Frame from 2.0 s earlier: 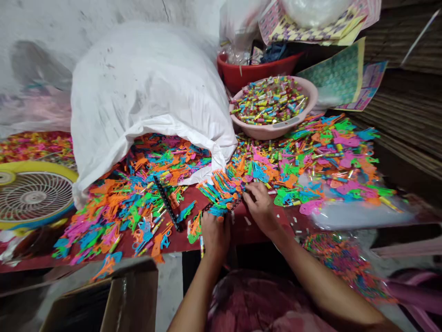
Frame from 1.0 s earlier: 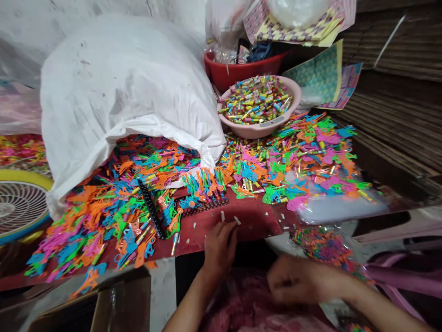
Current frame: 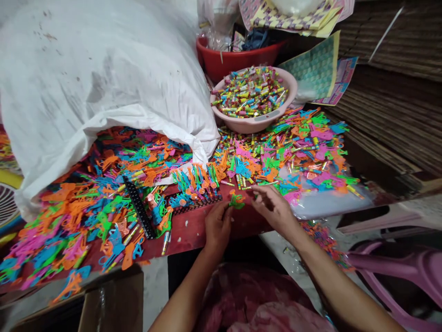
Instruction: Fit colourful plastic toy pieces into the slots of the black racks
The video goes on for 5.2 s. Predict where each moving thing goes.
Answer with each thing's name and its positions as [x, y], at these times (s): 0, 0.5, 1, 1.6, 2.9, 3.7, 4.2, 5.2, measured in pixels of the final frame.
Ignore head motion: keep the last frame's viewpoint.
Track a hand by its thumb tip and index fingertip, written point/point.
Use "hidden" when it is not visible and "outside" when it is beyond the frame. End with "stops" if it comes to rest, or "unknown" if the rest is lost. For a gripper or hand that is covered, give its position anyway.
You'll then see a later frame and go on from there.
green and orange toy guns: [236, 200] [234, 204] [232, 202] [234, 203] [226, 192] [223, 188] [223, 188] [228, 202]
left hand: [232, 208]/[236, 205] [232, 204]/[235, 207] [226, 201]/[236, 207] [231, 204]/[232, 210] [218, 206]/[217, 198] [201, 202]/[182, 190] [201, 202]/[183, 187] [201, 202]/[186, 193]
right hand: [252, 203]/[249, 193] [238, 203]/[235, 206] [243, 206]/[236, 201] [244, 201]/[237, 185] [225, 198]/[230, 194] [223, 195]/[226, 191] [222, 194]/[227, 190] [237, 200]/[235, 195]

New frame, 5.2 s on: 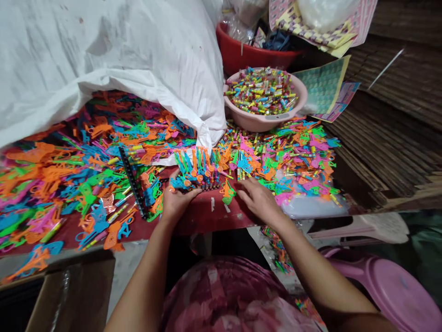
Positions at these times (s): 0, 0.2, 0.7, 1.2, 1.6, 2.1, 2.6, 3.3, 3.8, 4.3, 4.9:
green and orange toy guns: [229, 193] [229, 193] [233, 196] [234, 195] [234, 196] [236, 185] [233, 177] [228, 181] [235, 185] stops
right hand: [239, 192]/[236, 187] [230, 197]/[234, 191] [236, 203]/[237, 198] [234, 196]/[239, 190] [231, 198]/[238, 190] [240, 191]/[245, 198] [239, 188]/[242, 200] [234, 190]/[237, 201] [239, 193]/[243, 205] [238, 195]/[239, 204] [241, 195]/[241, 203]

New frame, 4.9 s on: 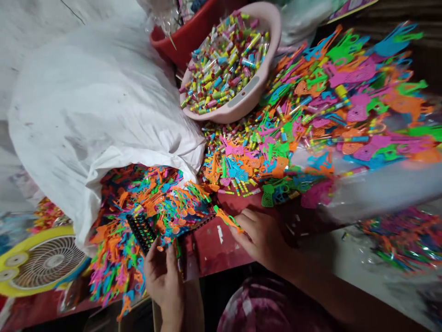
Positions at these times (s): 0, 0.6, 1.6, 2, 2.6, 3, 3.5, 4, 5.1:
black rack full of colourful toy guns: [184, 215] [180, 208] [188, 223] [190, 223] [191, 222] [190, 222] [192, 222] [192, 221] hidden
green and orange toy guns: [226, 218] [221, 213] [206, 207] [207, 207] [205, 205] [205, 204] [202, 200] [205, 203] [207, 196]
left hand: [173, 246]/[157, 240] [191, 225]/[183, 214] [182, 199]/[191, 183] [182, 201]/[191, 180] [184, 201]/[192, 182] stops
right hand: [236, 223]/[240, 234] [230, 220]/[235, 229] [212, 214]/[219, 224] [210, 215]/[217, 220] [210, 216]/[218, 220] [210, 218]/[215, 217] [209, 216]/[217, 219] [208, 215]/[215, 217] [209, 204]/[216, 206]

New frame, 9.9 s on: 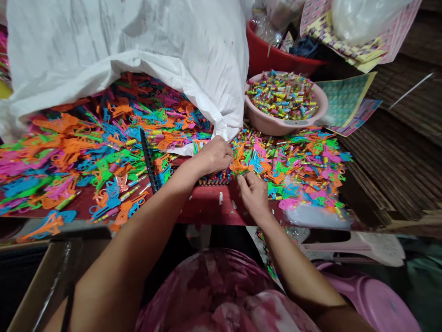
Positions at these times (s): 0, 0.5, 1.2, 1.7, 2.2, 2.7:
black rack full of colourful toy guns: [212, 175] [213, 175] [212, 175] [214, 176] [215, 174] [372, 117]
green and orange toy guns: [240, 169] [240, 168] [240, 168] [239, 170] [239, 167] [258, 173]
left hand: [229, 158]/[227, 165] [228, 158]/[226, 166] [229, 158]/[225, 166] [228, 158]/[227, 165] [229, 157]/[228, 166] [226, 153]/[238, 144]
right hand: [241, 176]/[246, 190] [240, 176]/[244, 190] [237, 174]/[239, 183] [237, 178]/[239, 187] [236, 176]/[239, 185] [258, 177]/[257, 194]

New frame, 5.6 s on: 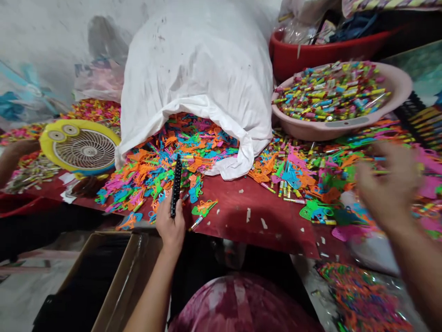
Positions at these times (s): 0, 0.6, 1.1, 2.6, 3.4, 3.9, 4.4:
mostly empty black slotted rack: [176, 184] [217, 199] [234, 213] [241, 213] [247, 201] [248, 204] [244, 207]
blue plastic toy gun: [290, 177] [290, 177] [290, 177] [290, 177] [290, 177] [291, 173] [236, 221]
left hand: [180, 204]/[175, 192] [204, 207]/[207, 202] [241, 234]/[258, 253] [198, 194]/[194, 192] [223, 202]/[215, 205] [219, 212]/[213, 207] [244, 242]/[249, 234]
right hand: [354, 159]/[353, 149] [232, 171]/[235, 151] [237, 194]/[235, 169] [303, 189]/[303, 190] [295, 181]/[295, 180] [292, 180]/[296, 181] [256, 238]/[242, 221]

